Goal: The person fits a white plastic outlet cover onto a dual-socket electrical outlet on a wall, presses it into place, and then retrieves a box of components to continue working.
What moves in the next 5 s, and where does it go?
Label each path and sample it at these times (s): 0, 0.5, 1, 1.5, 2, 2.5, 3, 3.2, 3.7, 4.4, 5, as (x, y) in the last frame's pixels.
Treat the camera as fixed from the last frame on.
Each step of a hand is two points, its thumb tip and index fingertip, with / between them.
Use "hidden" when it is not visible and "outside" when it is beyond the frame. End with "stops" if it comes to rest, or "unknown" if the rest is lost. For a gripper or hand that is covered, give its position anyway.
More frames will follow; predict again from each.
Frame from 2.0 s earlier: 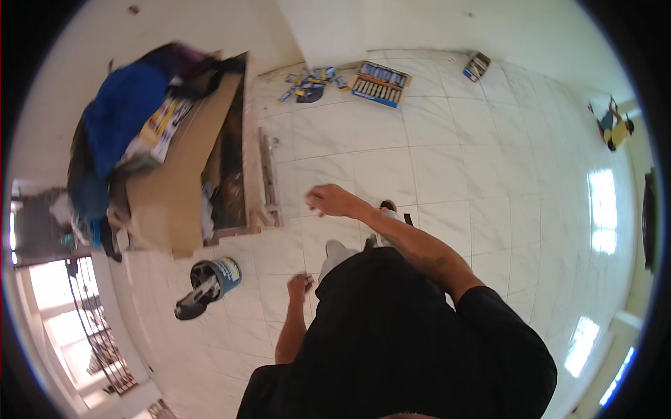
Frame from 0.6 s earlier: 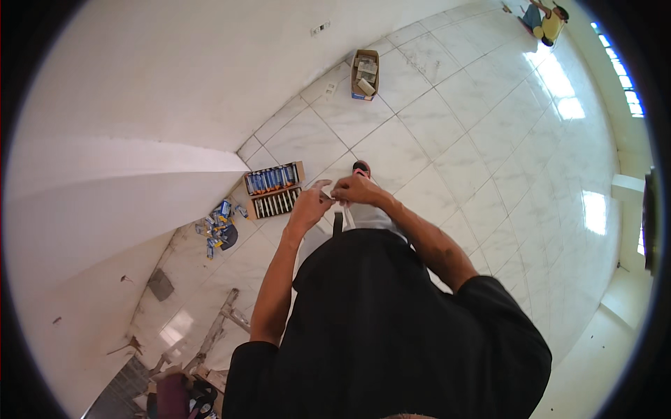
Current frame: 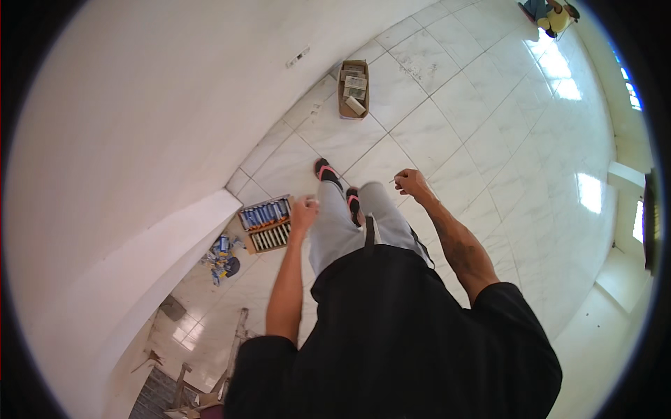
white plastic outlet cover: (313, 108) (313, 108) (317, 114) (327, 91) (327, 70) (319, 69) (300, 60) (300, 56) (296, 57) stops
left hand: (316, 201)/(314, 197) (311, 141)/(304, 137) (322, 124)/(309, 117) (327, 103)/(318, 91) (315, 80)/(309, 68) (306, 77)/(300, 71) (293, 71)/(285, 69) (292, 68)/(285, 66) (288, 70)/(283, 70) stops
right hand: (395, 178)/(393, 179) (374, 123)/(371, 124) (345, 100)/(347, 99) (333, 75)/(336, 75) (336, 71)/(335, 69) (339, 69)/(326, 70) (313, 58)/(314, 51) (311, 54)/(314, 46) stops

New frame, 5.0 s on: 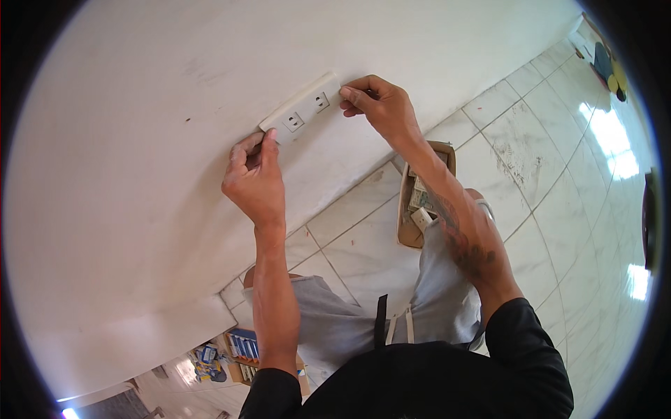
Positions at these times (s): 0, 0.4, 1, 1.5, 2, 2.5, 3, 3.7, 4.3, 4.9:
right hand: (344, 91)/(344, 94) (345, 101)/(343, 103) (335, 103)/(331, 115) (334, 100)/(332, 120) (324, 111)/(329, 130) (324, 108)/(332, 129) (332, 81)/(340, 111) (335, 91)/(344, 111) (340, 99)/(348, 108) (294, 136)/(299, 148)

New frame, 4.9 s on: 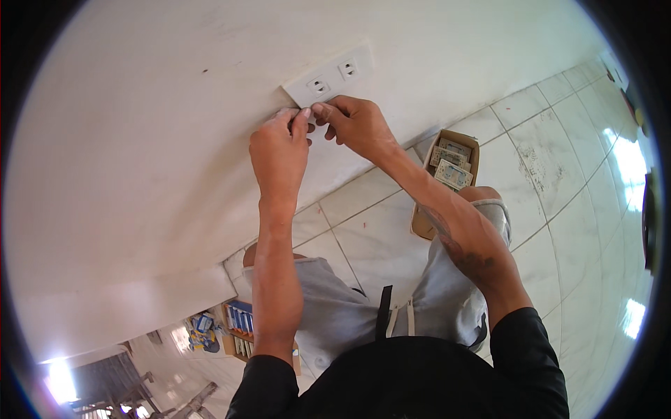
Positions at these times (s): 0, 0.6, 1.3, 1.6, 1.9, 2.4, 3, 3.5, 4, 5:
white plastic outlet cover: (330, 76) (348, 71) (353, 79) (358, 69) (366, 63) (374, 63) (357, 71) (360, 71) (344, 75) (296, 85)
left hand: (305, 112)/(305, 122) (313, 117)/(310, 132) (325, 112)/(337, 119) (327, 108)/(347, 114) (332, 108)/(351, 112) (331, 113)/(353, 103) (321, 97)/(351, 106) (324, 103)/(344, 114) (301, 101)/(281, 123) (274, 117)/(256, 133)
right hand: (314, 108)/(318, 121) (324, 106)/(327, 114) (310, 89)/(328, 101) (318, 86)/(333, 95) (332, 101)/(346, 101) (341, 101)/(353, 98) (338, 87)/(353, 89) (332, 96)/(343, 98) (318, 106)/(316, 118) (321, 93)/(312, 107)

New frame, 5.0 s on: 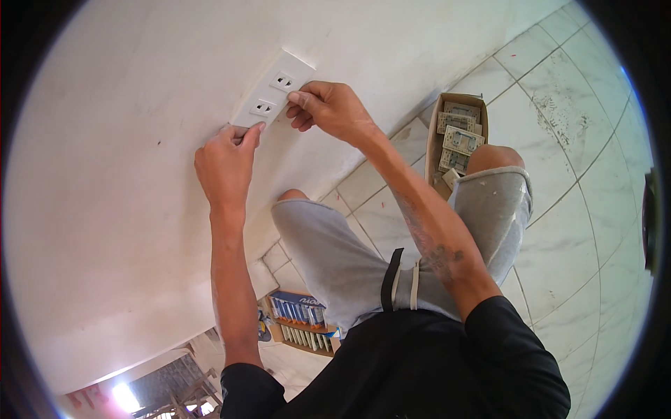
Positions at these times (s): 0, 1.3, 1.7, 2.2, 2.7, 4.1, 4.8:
white plastic outlet cover: (273, 92) (273, 94) (283, 90) (319, 70) (325, 64) (309, 75) (299, 78)
left hand: (258, 126)/(248, 143) (247, 120)/(249, 134) (266, 135)/(252, 127) (314, 142)/(269, 107) (291, 106)/(303, 117) (294, 108)/(286, 127) (284, 124)/(270, 113)
right hand: (291, 95)/(290, 108) (303, 66)/(314, 68) (315, 61)/(319, 58) (341, 68)/(338, 45) (336, 35)/(351, 39) (321, 74)/(343, 53) (322, 54)/(334, 51)

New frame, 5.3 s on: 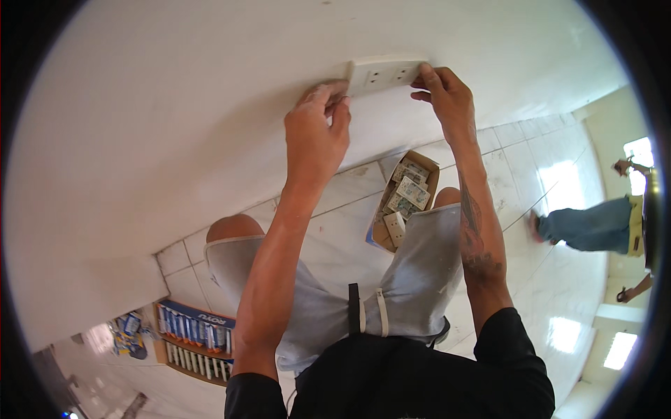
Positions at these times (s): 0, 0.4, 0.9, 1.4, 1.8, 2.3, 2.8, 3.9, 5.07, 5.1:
white plastic outlet cover: (387, 75) (401, 70) (403, 66) (398, 71) (385, 72) (380, 72) (362, 73) (378, 75) stops
cardboard box of outlet components: (404, 202) (404, 202) (404, 202) (404, 202) (404, 202) (404, 202) (404, 202) (400, 201) (410, 187) (409, 184)
left hand: (343, 99)/(342, 87) (354, 99)/(368, 90) (351, 72)/(373, 81) (360, 67)/(375, 90) (352, 68)/(369, 90) (347, 69)/(364, 91) (351, 71)/(365, 91) (356, 74)/(367, 92) (362, 79)/(368, 93) (361, 79)/(367, 92)
right hand: (423, 64)/(418, 74) (421, 69)/(428, 72) (429, 58)/(421, 75) (422, 58)/(418, 77) (418, 58)/(412, 75) (417, 59)/(409, 73) (412, 73)/(409, 76) (400, 239)/(401, 233) (410, 246)/(413, 245) (407, 249)/(412, 248)

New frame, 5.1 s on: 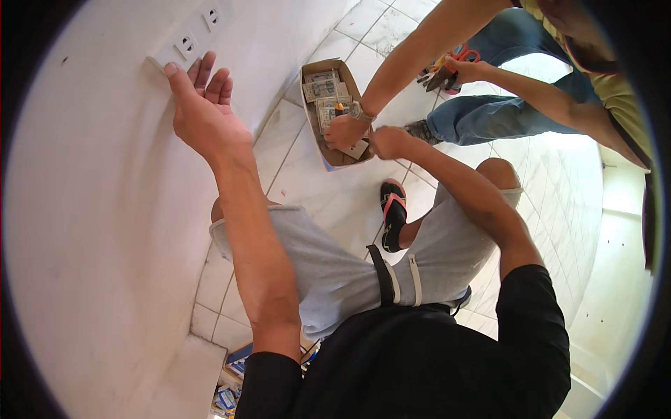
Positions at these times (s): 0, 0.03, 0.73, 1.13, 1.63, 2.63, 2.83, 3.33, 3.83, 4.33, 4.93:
cardboard box of outlet components: (337, 113) (333, 113) (334, 117) (361, 109) (351, 98) (436, 49) (470, 12) hidden (584, 46) (566, 53) (571, 27)
left hand: (171, 66)/(201, 61) (169, 68)/(199, 62) (162, 72)/(195, 64) (183, 61)/(216, 54) (155, 94)/(187, 85) unknown
right hand: (377, 153)/(379, 149) (376, 159)/(380, 153) (379, 176)/(389, 170) (381, 162)/(388, 156) (359, 156)/(354, 161) (381, 162)/(386, 168) (411, 154)/(415, 154) (528, 119)/(509, 119) (529, 116)/(505, 118) (509, 91)/(485, 90) (498, 135)/(481, 131)

